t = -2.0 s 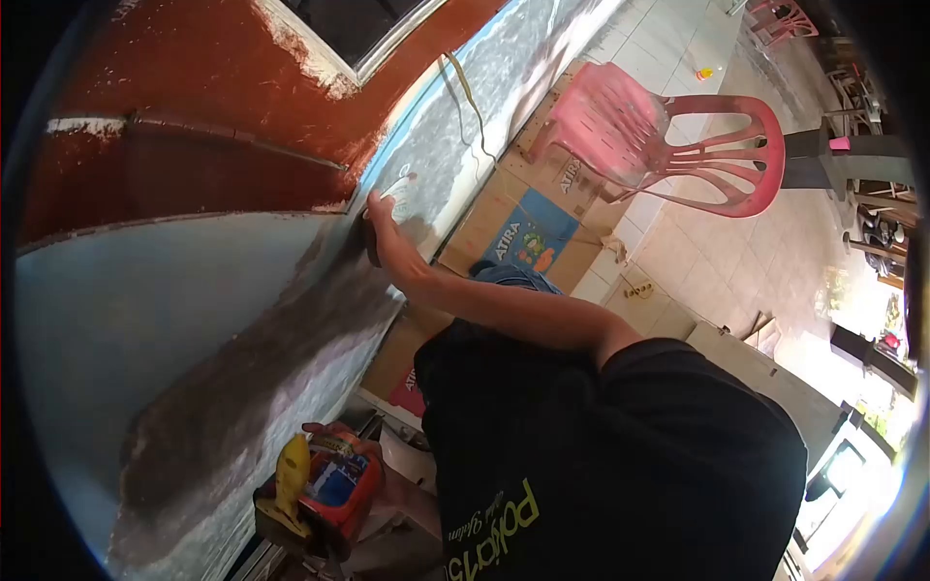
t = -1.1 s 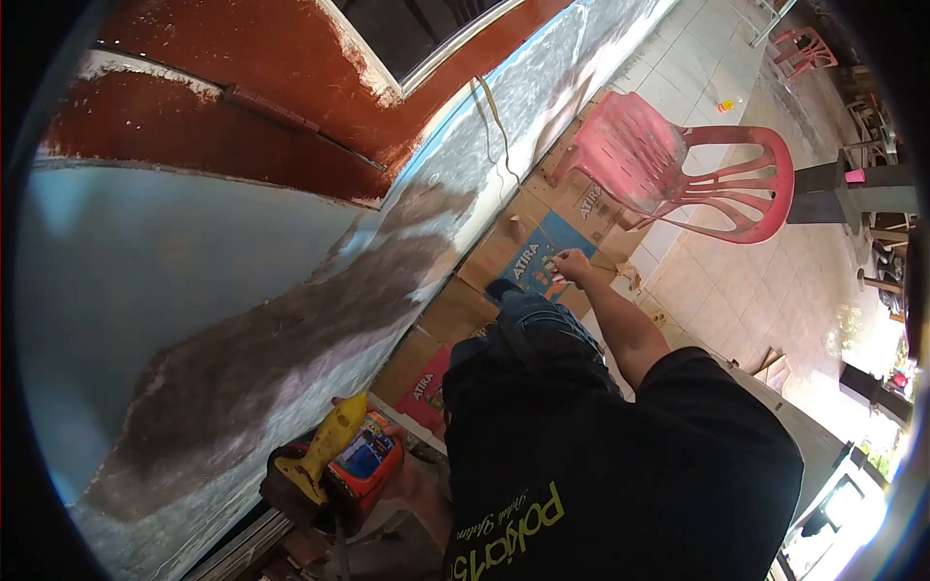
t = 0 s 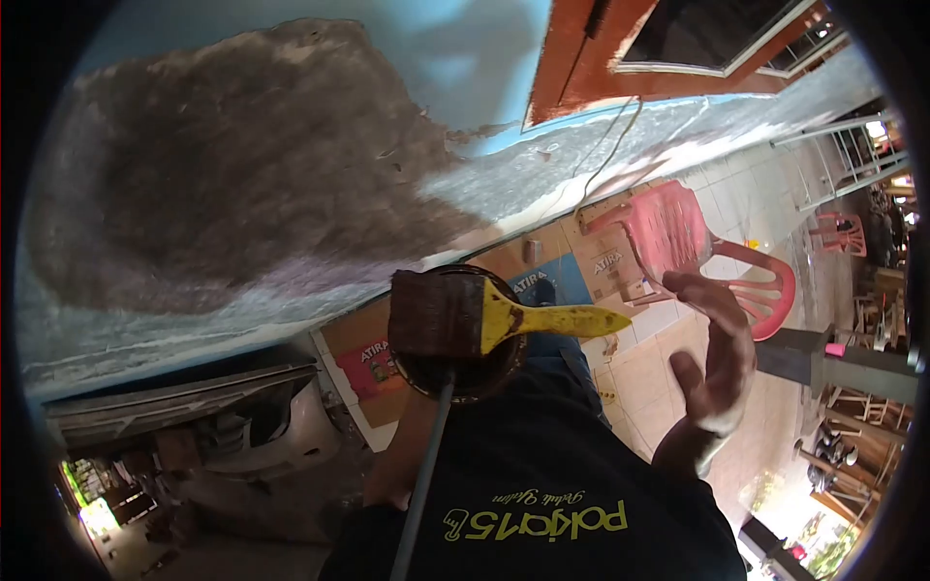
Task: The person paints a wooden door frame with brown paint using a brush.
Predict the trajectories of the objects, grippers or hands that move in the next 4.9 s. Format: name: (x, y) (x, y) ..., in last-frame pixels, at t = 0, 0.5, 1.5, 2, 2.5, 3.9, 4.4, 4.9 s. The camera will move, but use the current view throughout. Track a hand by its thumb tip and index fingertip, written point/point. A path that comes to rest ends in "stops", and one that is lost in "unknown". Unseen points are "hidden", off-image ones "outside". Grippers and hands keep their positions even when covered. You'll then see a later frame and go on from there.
yellow-handled paintbrush: (501, 317) (540, 323) (645, 373) (670, 353) (668, 353) (565, 397) (614, 376) (644, 338)
open paint can with stirring rod: (458, 341) (500, 344) (522, 351) (526, 357) (522, 360) (510, 364) (506, 357) (512, 348)
left hand: (420, 310)/(453, 271) (441, 308)/(476, 270) (449, 324)/(492, 284) (454, 327)/(493, 291) (449, 332)/(488, 293) (442, 342)/(477, 292) (436, 336)/(468, 291) (433, 325)/(472, 281)
right hand: (662, 350)/(681, 285) (615, 351)/(590, 318) (685, 404)/(699, 356) (741, 372)/(736, 335) (744, 383)/(733, 342) (580, 430)/(618, 420) (693, 403)/(707, 379) (730, 353)/(714, 337)

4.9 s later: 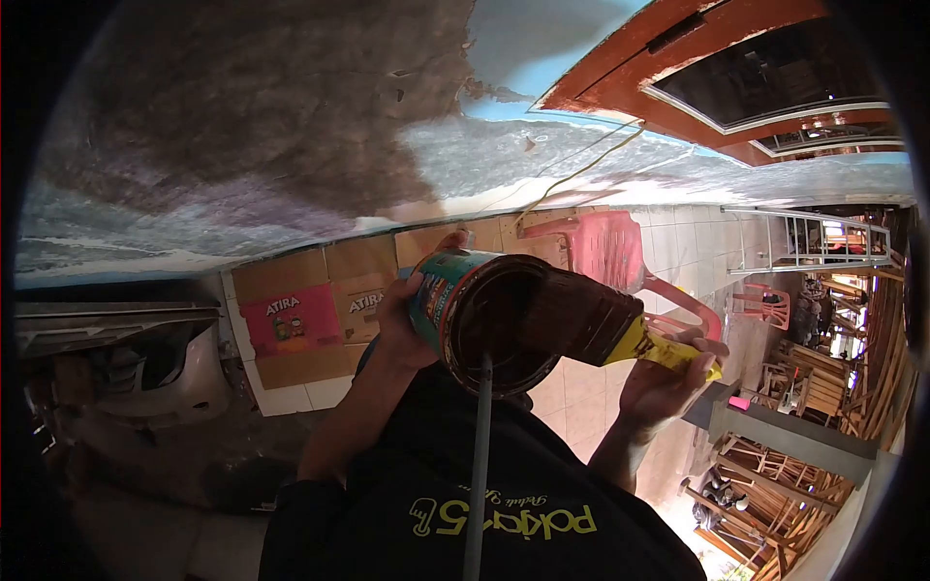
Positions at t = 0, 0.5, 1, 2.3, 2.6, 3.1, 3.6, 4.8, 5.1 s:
yellow-handled paintbrush: (629, 336) (621, 346) (624, 356) (625, 243) (632, 250) (626, 257) (650, 268) (701, 278) (708, 284)
open paint can with stirring rod: (488, 320) (494, 319) (491, 308) (526, 233) (529, 237) (531, 247) (538, 254) (560, 261) (566, 256)
left hand: (403, 273)/(457, 236) (414, 273)/(462, 238) (408, 265)/(459, 230) (489, 191)/(536, 189) (497, 190)/(549, 191) (503, 196)/(556, 196) (487, 220)/(532, 198) (488, 231)/(521, 197) (512, 227)/(546, 197)
right hand: (713, 362)/(699, 345) (698, 416)/(708, 377) (689, 419)/(705, 379) (678, 270)/(683, 256) (681, 271)/(681, 259) (685, 286)/(683, 267) (695, 302)/(697, 279) (750, 326)/(748, 296) (765, 340)/(764, 312)

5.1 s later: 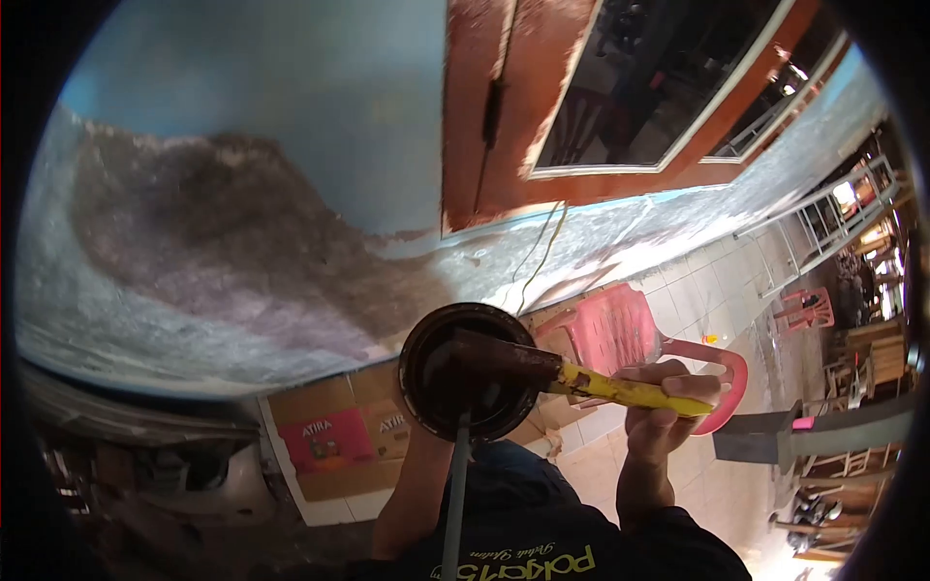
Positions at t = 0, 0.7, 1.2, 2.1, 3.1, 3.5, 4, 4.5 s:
yellow-handled paintbrush: (570, 378) (581, 377) (538, 377) (567, 379) (630, 306) (632, 281) (643, 215) (625, 204)
open paint can with stirring rod: (469, 372) (450, 352) (440, 351) (467, 361) (518, 326) (518, 304) (515, 279) (506, 307)
left hand: (409, 358)/(443, 323) (428, 334)/(478, 311) (380, 325)/(417, 306) (401, 339)/(432, 326) (453, 318)/(486, 297) (452, 300)/(489, 277) (450, 281)/(477, 259) (454, 297)/(477, 270)
right hand: (666, 422)/(677, 381) (651, 436)/(675, 400) (627, 456)/(651, 410) (631, 454)/(651, 404) (720, 332)/(717, 305) (723, 302)/(712, 280) (703, 222)/(682, 208) (670, 209)/(653, 194)

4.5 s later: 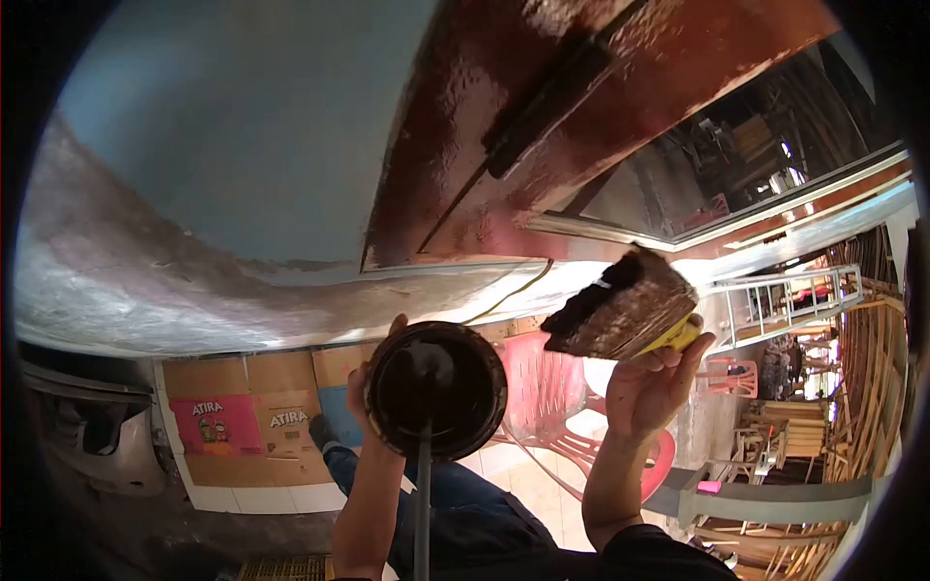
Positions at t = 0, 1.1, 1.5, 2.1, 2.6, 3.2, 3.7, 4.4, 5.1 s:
yellow-handled paintbrush: (651, 312) (657, 272) (667, 272) (653, 267) (650, 267) (643, 282) (626, 285) stops
open paint can with stirring rod: (434, 391) (356, 439) (359, 446) (357, 443) (356, 440) (356, 439) (359, 441) (360, 444) (358, 450)
left hand: (366, 364)/(404, 324) (321, 413)/(355, 383) (323, 418)/(350, 388) (321, 420)/(345, 383) (324, 417)/(333, 376) (320, 422)/(335, 379) (321, 427)/(337, 380) (324, 438)/(341, 382) (317, 438)/(331, 389)
right hand: (709, 342)/(699, 318) (693, 328)/(691, 302) (699, 329)/(701, 307) (696, 323)/(696, 303) (692, 325)/(694, 307) (687, 334)/(689, 316) (681, 333)/(684, 315) (677, 340)/(679, 323) (668, 349)/(676, 333)

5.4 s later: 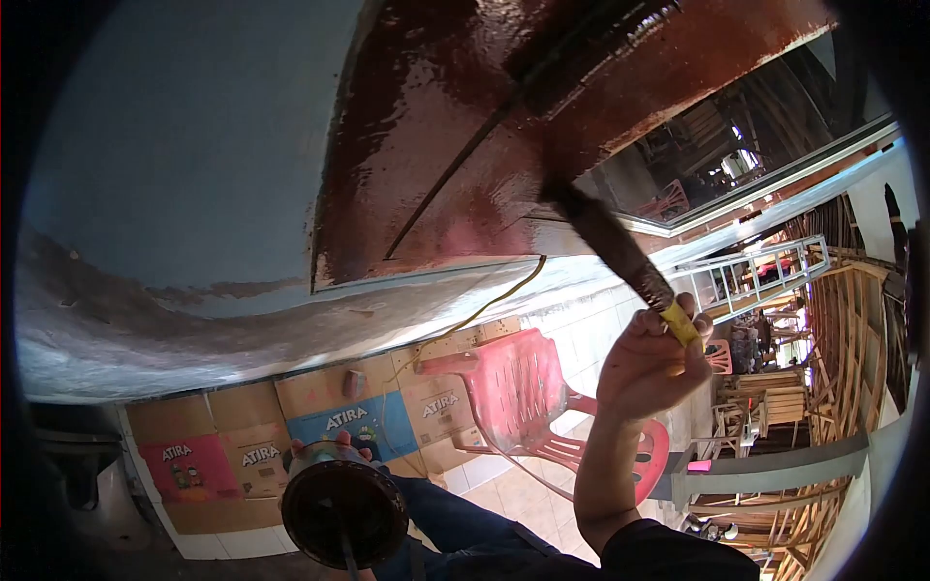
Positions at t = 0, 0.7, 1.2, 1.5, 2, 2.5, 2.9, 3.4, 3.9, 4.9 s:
yellow-handled paintbrush: (642, 276) (623, 281) (631, 293) (638, 284) (639, 281) (677, 255) (698, 253) (715, 258) (723, 247) (751, 231)
right hand: (696, 349)/(702, 328) (681, 349)/(685, 329) (683, 355)/(687, 336) (689, 351)/(689, 333) (705, 344)/(707, 329) (731, 336)/(737, 318) (741, 336)/(745, 319) (756, 342)/(761, 323) (767, 339)/(772, 315) (791, 340)/(796, 314)

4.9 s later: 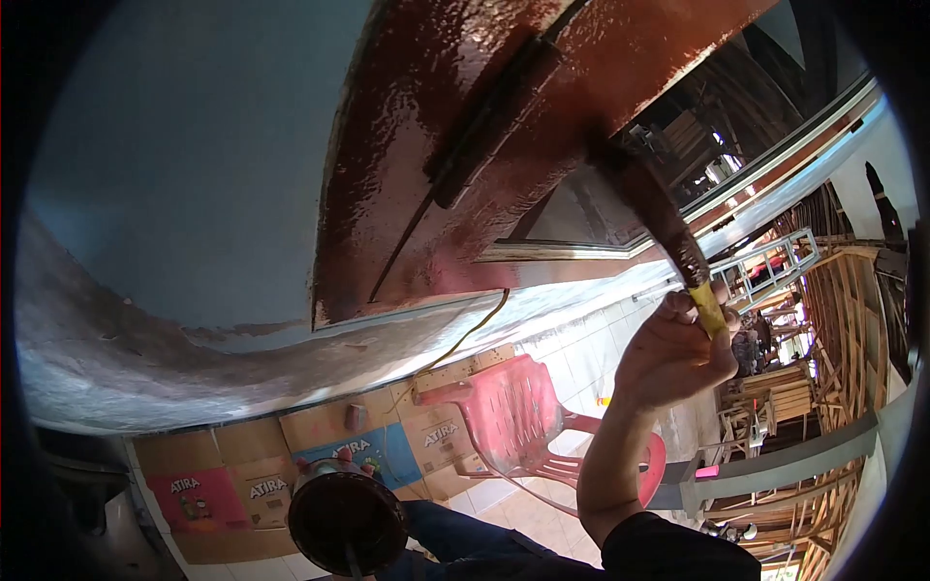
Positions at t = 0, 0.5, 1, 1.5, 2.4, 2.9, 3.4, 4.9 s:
yellow-handled paintbrush: (680, 247) (675, 255) (659, 265) (632, 284) (630, 286) (627, 282) (665, 338) (733, 201)
open paint can with stirring rod: (346, 520) (348, 522) (348, 525) (347, 525) (348, 532) (348, 542) (342, 569) outside
left hand: (301, 504)/(313, 456) (303, 506)/(298, 462) (301, 510)/(309, 463) (298, 501)/(328, 465) (303, 520)/(294, 475) (298, 530)/(292, 485) (313, 553)/(344, 513) outside/(305, 521)
right hand: (730, 340)/(733, 315) (730, 344)/(735, 324) (716, 351)/(722, 330) (706, 355)/(710, 336) (693, 348)/(701, 336) (692, 344)/(701, 333) (720, 376)/(722, 368) (778, 282)/(781, 277)

